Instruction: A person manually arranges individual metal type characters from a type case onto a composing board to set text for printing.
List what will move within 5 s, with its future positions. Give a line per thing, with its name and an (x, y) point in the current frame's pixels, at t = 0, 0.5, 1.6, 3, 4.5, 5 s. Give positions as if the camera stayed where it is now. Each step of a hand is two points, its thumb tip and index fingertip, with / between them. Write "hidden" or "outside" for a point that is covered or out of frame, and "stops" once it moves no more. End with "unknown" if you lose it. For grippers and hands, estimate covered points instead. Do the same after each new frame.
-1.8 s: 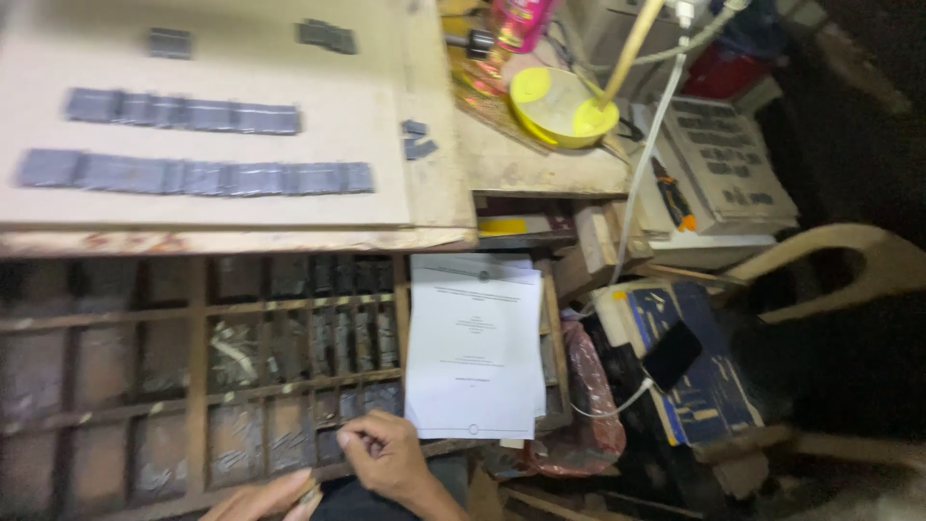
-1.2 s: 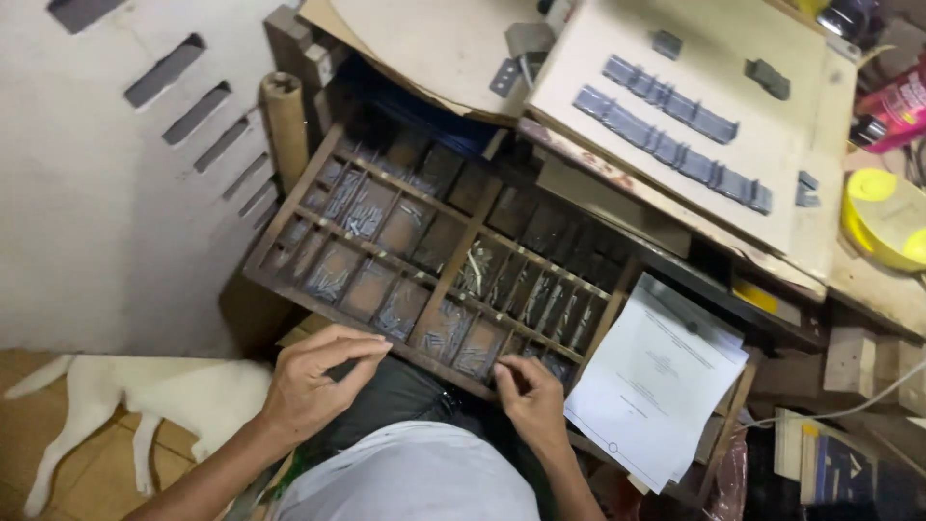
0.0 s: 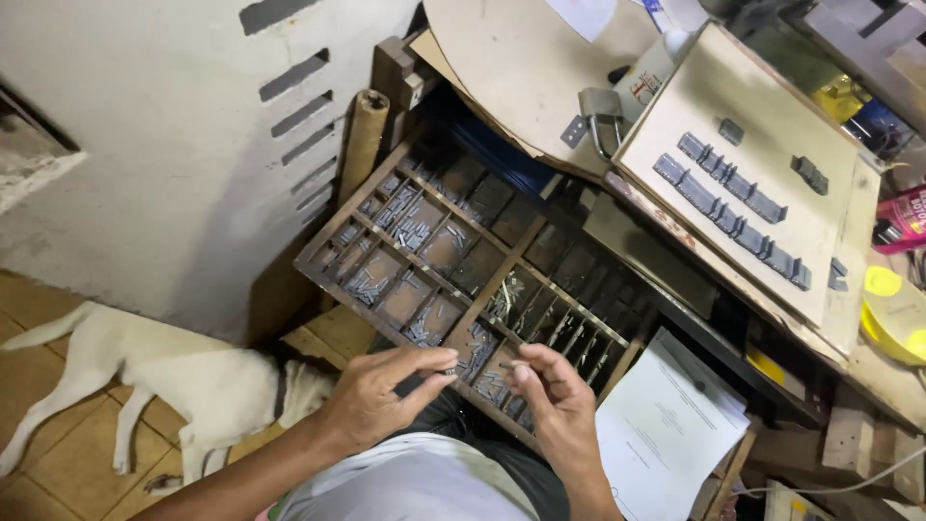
short row of metal type: (447, 372) hidden hidden (437, 352) hidden hidden
small metal type piece: (508, 365) (485, 378) hidden hidden hidden hidden
left hand: (451, 382)/(455, 355) (460, 392)/(472, 367) (374, 300)/(379, 293) (444, 364)/(445, 333) unknown
right hand: (519, 371)/(515, 352) (487, 389)/(497, 358) (418, 339)/(427, 326) (491, 347)/(485, 339) (549, 423)/(546, 420) (558, 435)/(549, 436)

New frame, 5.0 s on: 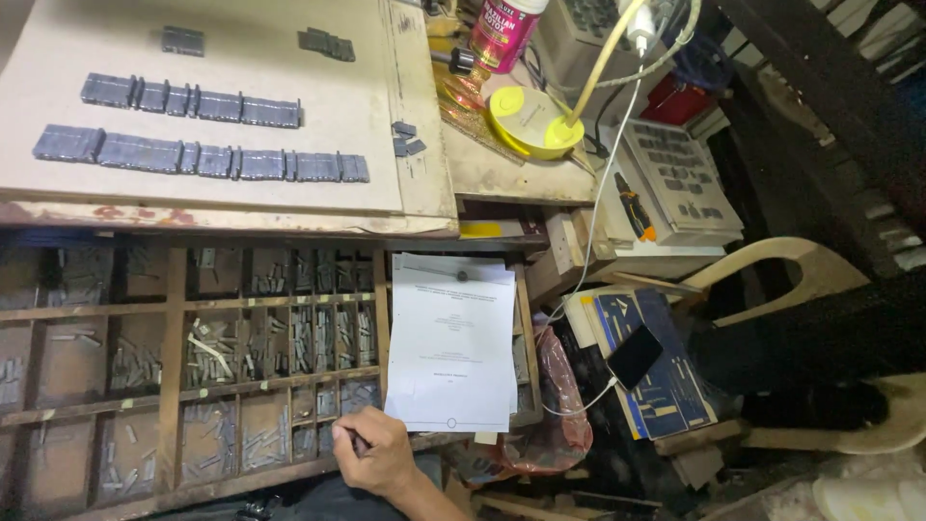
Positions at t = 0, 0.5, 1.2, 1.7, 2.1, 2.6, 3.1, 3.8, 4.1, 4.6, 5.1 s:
small metal type piece: hidden hidden hidden hidden hidden (72, 469) (121, 492) hidden hidden hidden hidden
right hand: (336, 427)/(334, 433) (334, 421)/(330, 427) (200, 441)/(203, 432) (77, 352)/(86, 351) (16, 348)/(32, 354) (69, 462)/(72, 473) (105, 511)/(104, 480) outside outside (3, 483)/outside (34, 516)/(29, 500)

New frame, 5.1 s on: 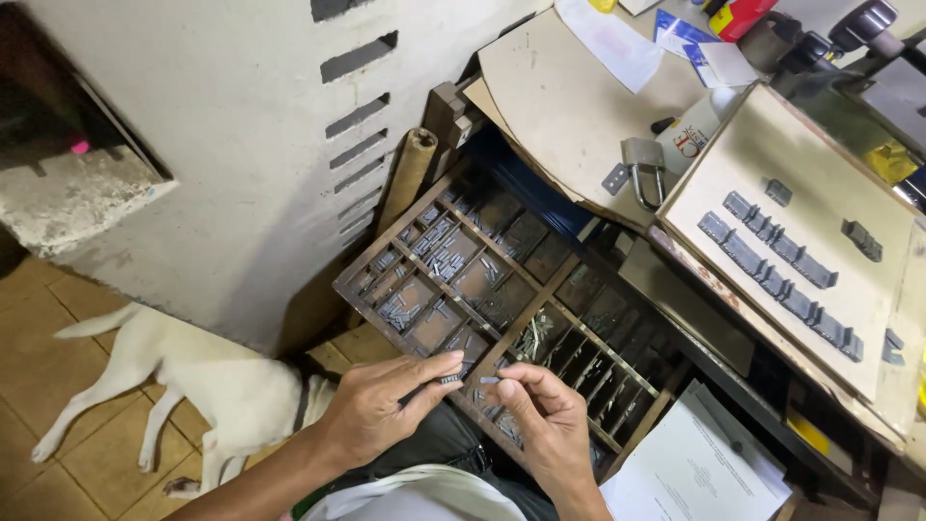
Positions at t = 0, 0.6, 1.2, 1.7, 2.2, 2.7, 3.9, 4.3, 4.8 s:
short row of metal type: (450, 379) (448, 386) (462, 403) (462, 399) (458, 400) (428, 386) (428, 395) hidden hidden
small metal type piece: (489, 381) (489, 389) (479, 399) hidden hidden hidden hidden hidden hidden
left hand: (455, 390)/(458, 353) (458, 396)/(458, 363) (468, 416)/(470, 383) (465, 406)/(470, 370) (461, 404)/(467, 369) (434, 393)/(437, 358) (434, 403)/(442, 379) (418, 400)/(432, 381) (416, 399)/(435, 376)
right hand: (503, 387)/(498, 374) (500, 395)/(498, 382) (492, 395)/(481, 401) (476, 395)/(463, 400) (484, 393)/(470, 375) (468, 391)/(459, 381) (439, 401)/(432, 399) (407, 298)/(407, 310) (397, 287)/(400, 309)

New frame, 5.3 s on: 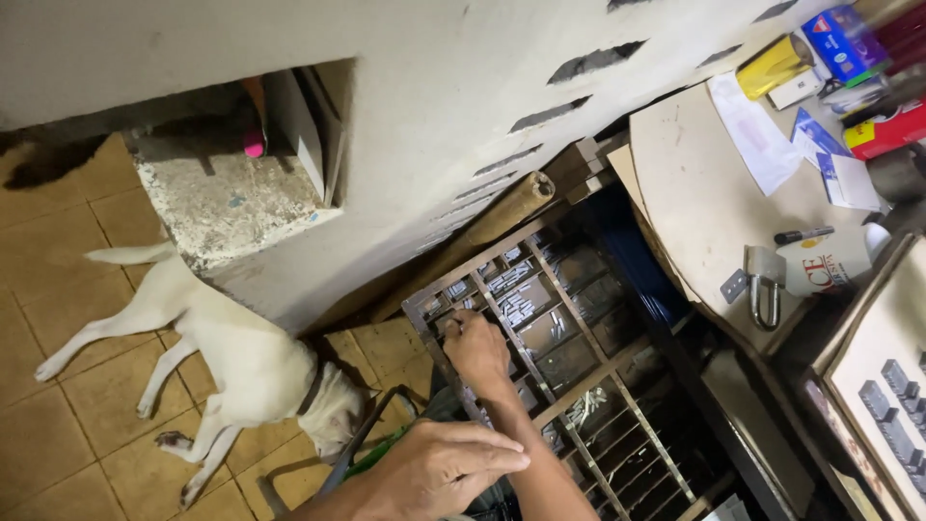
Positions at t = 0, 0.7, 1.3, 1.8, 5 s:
short row of metal type: hidden (491, 419) (534, 476) (530, 469) hidden
small metal type piece: hidden (536, 409) (551, 464) (549, 459) hidden
left hand: (499, 472)/(525, 455) (493, 429)/(502, 405) (529, 479)/(554, 456) (525, 477)/(546, 446) unknown
right hand: (456, 330)/(445, 328) (545, 417)/(543, 405) (563, 478)/(557, 464) (573, 482)/(559, 441) outside

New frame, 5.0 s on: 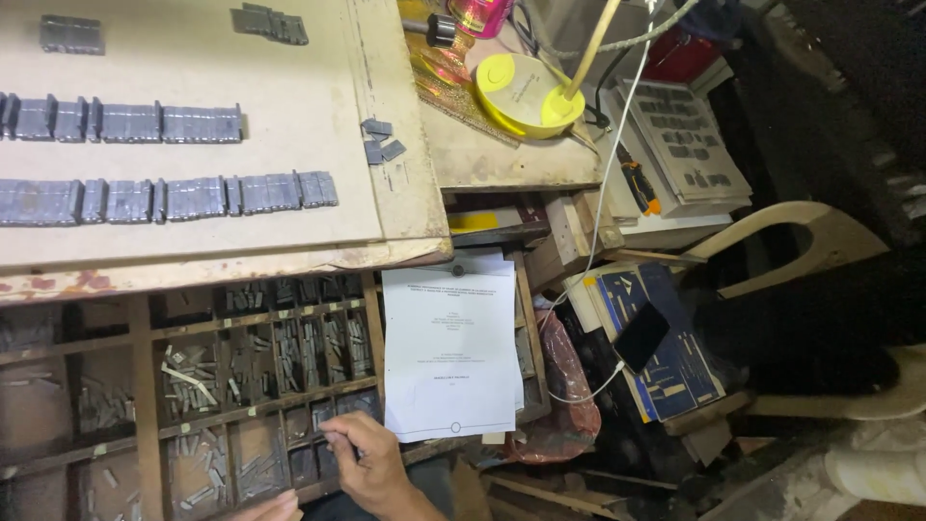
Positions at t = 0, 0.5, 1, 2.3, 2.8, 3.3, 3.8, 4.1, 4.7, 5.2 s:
small metal type piece: hidden hidden hidden hidden (311, 445) (309, 450) (309, 449) (309, 445) (319, 443) (337, 439)
right hand: (333, 432)/(321, 426) (336, 436)/(324, 429) (332, 442)/(319, 436) (329, 442)/(319, 434) (328, 443)/(316, 437) (325, 443)/(315, 438) (324, 442)/(314, 437) (326, 443)/(316, 437) (328, 444)/(320, 435) (350, 439)/(344, 428)

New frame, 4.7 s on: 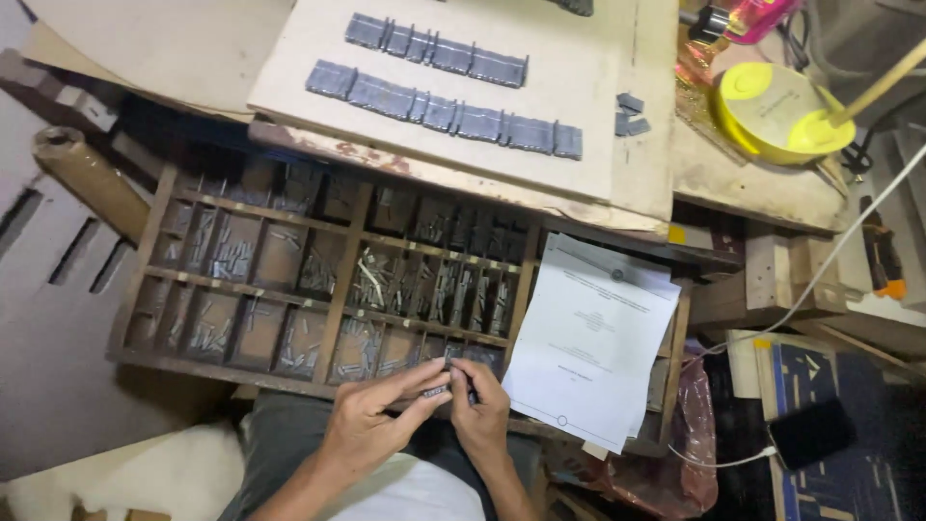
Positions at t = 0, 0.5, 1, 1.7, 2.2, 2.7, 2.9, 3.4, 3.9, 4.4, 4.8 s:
short row of metal type: (435, 391) (425, 386) (437, 392) (437, 414) hidden hidden hidden hidden hidden (245, 362) (275, 378)
small metal type piece: (449, 369) (465, 372) (484, 386) hidden hidden hidden hidden hidden hidden hidden hidden
small metal type piece: hidden hidden hidden hidden hidden hidden hidden hidden hidden (310, 333) (318, 357)
left hand: (442, 401)/(439, 359) (435, 398)/(433, 363) (444, 402)/(444, 368) (431, 432)/(450, 384) (432, 417)/(452, 391) (282, 398)/(305, 377) (277, 407)/(299, 392) (261, 390)/(286, 372) (257, 389)/(272, 366) (255, 370)/(253, 333) (292, 384)/(261, 344)
right hand: (456, 373)/(451, 363) (476, 378)/(473, 366) (496, 394)/(492, 383) (459, 401)/(446, 392) (445, 403)/(444, 374) (321, 291)/(326, 297) (299, 255)/(310, 273) (294, 236)/(296, 236) (260, 229)/(270, 259) (316, 328)/(314, 317) (327, 357)/(326, 346)

